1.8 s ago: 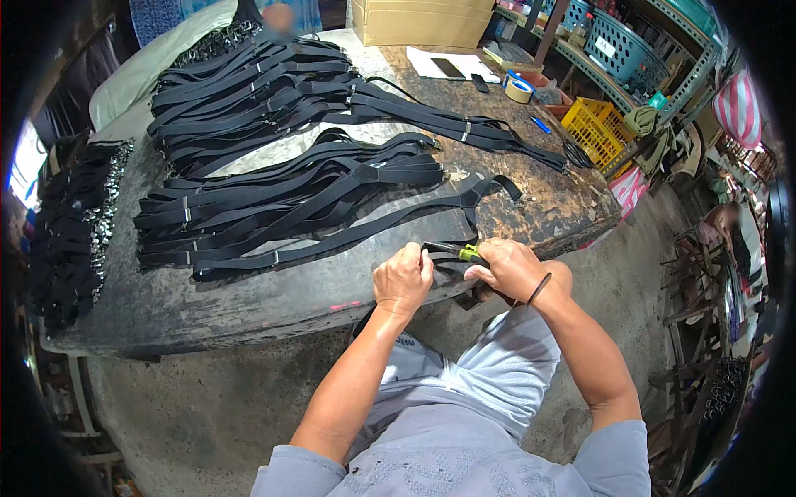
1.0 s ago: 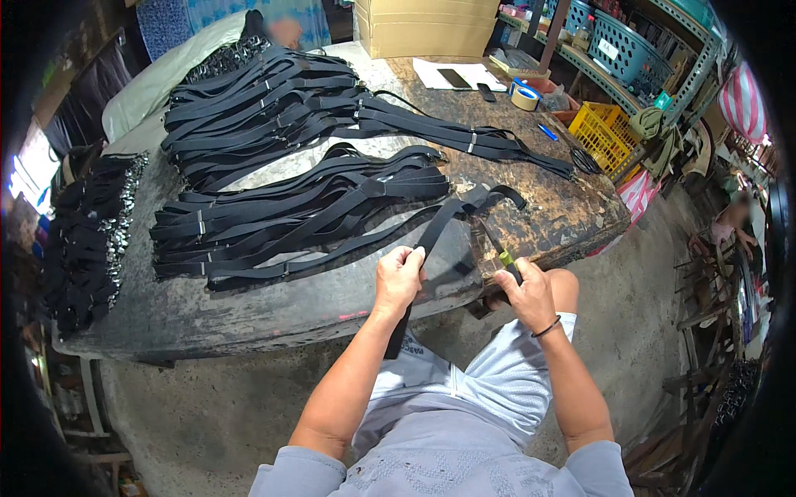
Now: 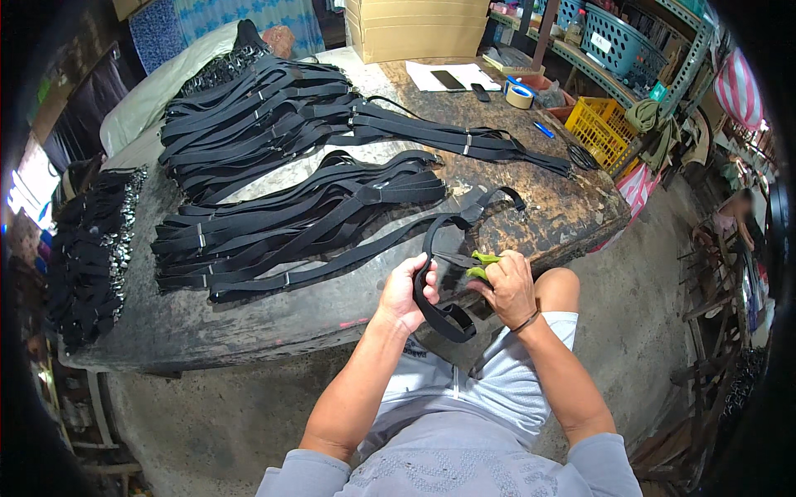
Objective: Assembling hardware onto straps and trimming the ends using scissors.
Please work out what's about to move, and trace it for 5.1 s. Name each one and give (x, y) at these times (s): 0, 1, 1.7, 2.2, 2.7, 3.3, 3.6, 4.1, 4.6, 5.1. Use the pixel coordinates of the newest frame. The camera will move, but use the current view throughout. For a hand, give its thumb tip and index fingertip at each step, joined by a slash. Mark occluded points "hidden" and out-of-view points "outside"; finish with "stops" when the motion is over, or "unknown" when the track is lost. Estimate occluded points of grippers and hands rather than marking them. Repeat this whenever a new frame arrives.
green-handled needle-nose pliers: (474, 263) (482, 271) (472, 279) (475, 275) (475, 273) (472, 273) (524, 230) (570, 207) stops
small metal strap fitting: hidden hidden hidden hidden hidden hidden hidden hidden (536, 198) (506, 245)
left hand: (421, 253)/(429, 264) (437, 270)/(425, 276) (438, 274)/(426, 279) (437, 274)/(426, 279) (437, 273)/(427, 279) (436, 272)/(425, 277) (425, 261)/(417, 271) (425, 242)/(425, 255) (437, 243)/(438, 255) (450, 262)/(450, 274)
right hand: (472, 285)/(487, 274) (480, 293)/(500, 284) (471, 298)/(485, 284) (474, 297)/(487, 282) (475, 297)/(490, 282) (475, 296)/(489, 283) (514, 250)/(528, 242) (539, 210)/(543, 197) (536, 197)/(536, 202) (512, 240)/(511, 243)

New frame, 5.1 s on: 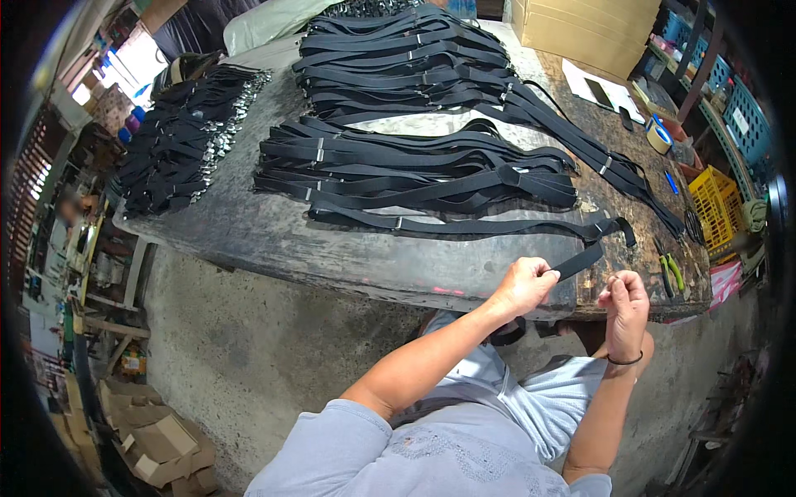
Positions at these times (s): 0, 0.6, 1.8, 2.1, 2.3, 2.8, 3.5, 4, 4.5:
small metal strap fitting: (612, 280) (573, 271) (555, 283) (557, 287) (558, 287) (558, 288) (558, 286) (556, 284) hidden
left hand: (556, 271)/(550, 283) (546, 279)/(539, 291) (550, 284)/(546, 282) (550, 289)/(551, 278) (550, 291)/(552, 277) (552, 290)/(550, 284) (551, 290)/(550, 283) (549, 291)/(551, 283) (551, 267)/(551, 275)
right hand: (619, 277)/(616, 279) (578, 268)/(575, 270) (560, 288)/(555, 286) (561, 292)/(559, 291) (561, 293)/(561, 293) (561, 294)/(559, 293) (562, 291)/(558, 292) (561, 287)/(558, 290) (558, 272)/(559, 275)

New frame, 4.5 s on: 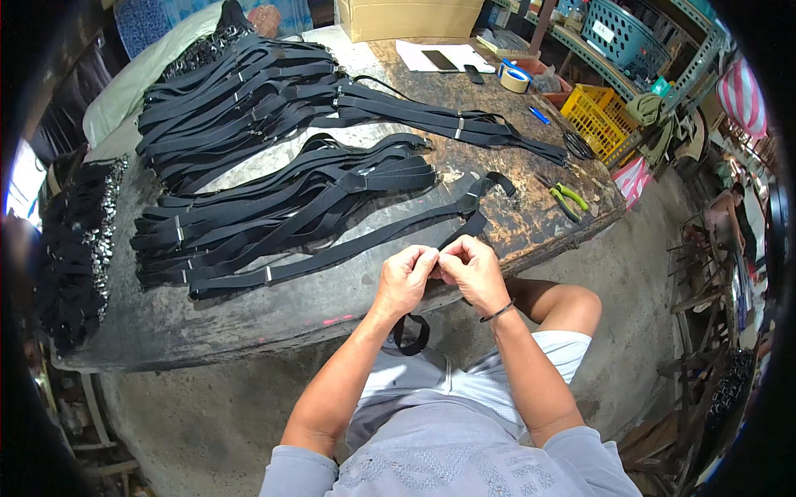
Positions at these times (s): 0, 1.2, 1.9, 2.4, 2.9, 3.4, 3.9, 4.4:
black Y-shaped suspender strap: (465, 206) (442, 198) (444, 194) (445, 193) (440, 193) (444, 194) (451, 191) (438, 192)
left hand: (433, 252)/(438, 258) (393, 235)/(403, 243) (401, 238)/(411, 241) (407, 237)/(413, 246) (391, 232)/(401, 236) (396, 233)/(401, 234) (398, 230)/(405, 235) (383, 231)/(391, 236)
right hand: (441, 254)/(445, 257) (416, 224)/(415, 223) (416, 234)/(410, 232) (417, 238)/(414, 233) (419, 225)/(418, 216) (410, 243)/(409, 242) (418, 238)/(417, 233) (546, 203)/(560, 196)

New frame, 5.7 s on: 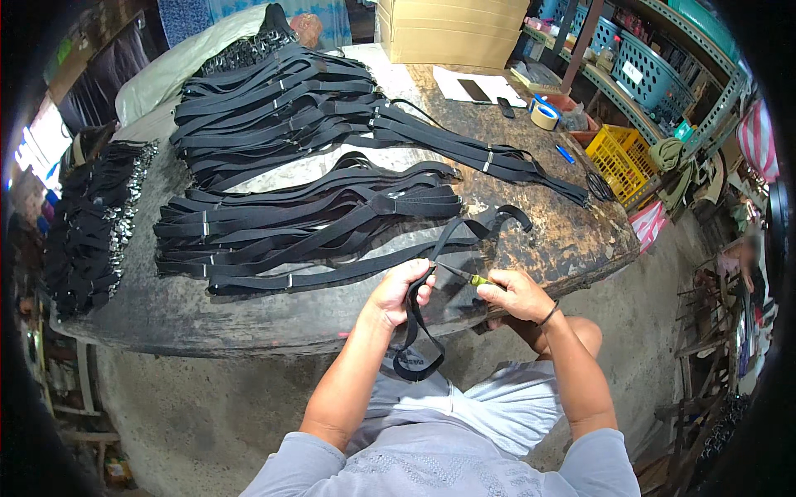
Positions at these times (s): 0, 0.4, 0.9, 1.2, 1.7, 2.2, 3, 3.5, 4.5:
green-handled needle-nose pliers: (475, 280) (473, 279) (477, 278) (476, 278) (478, 278) (492, 256) (501, 259) stops
left hand: (424, 261)/(429, 268) (425, 260)/(430, 268) (427, 262)/(431, 268) (427, 261)/(431, 268) (428, 257)/(430, 266) (418, 255)/(425, 258) (425, 254)/(425, 252) (427, 258)/(430, 251) (418, 259)/(419, 247)
right hand: (481, 288)/(489, 297) (479, 289)/(491, 297) (482, 290)/(493, 291) (481, 290)/(493, 293) (481, 291)/(498, 293) (489, 270)/(502, 256) (435, 260)/(436, 263) (431, 257)/(434, 252) (427, 262)/(431, 252)

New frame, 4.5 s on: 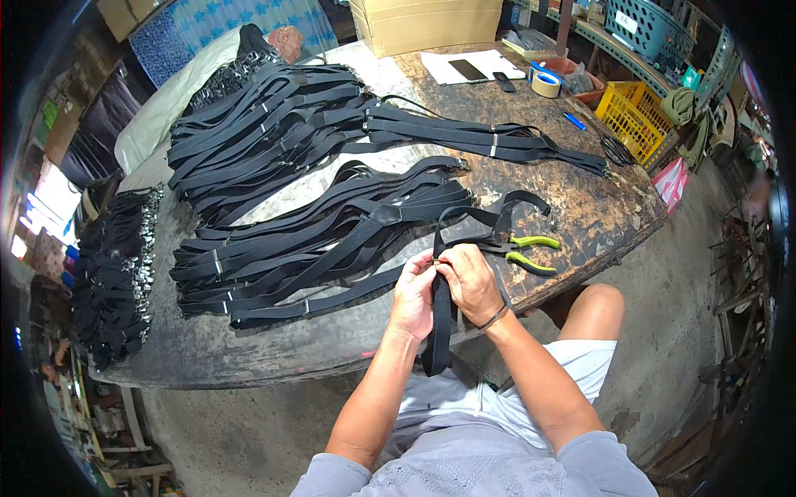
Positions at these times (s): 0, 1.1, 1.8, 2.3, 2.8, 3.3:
green-handled needle-nose pliers: (521, 251) (521, 251) (513, 248) (547, 249) (512, 246) (503, 240)
small metal strap fitting: (435, 261) (443, 257) (453, 256) stops
left hand: (432, 265)/(432, 252) (446, 265)/(441, 256) (456, 264)/(451, 256) (457, 264)/(453, 258) (456, 264)/(453, 259) (459, 267)/(457, 264)
right hand: (442, 267)/(444, 257) (450, 259)/(451, 260) (520, 259)/(532, 241) (545, 232)/(546, 247) (519, 260)/(524, 248) (517, 247)/(518, 240)

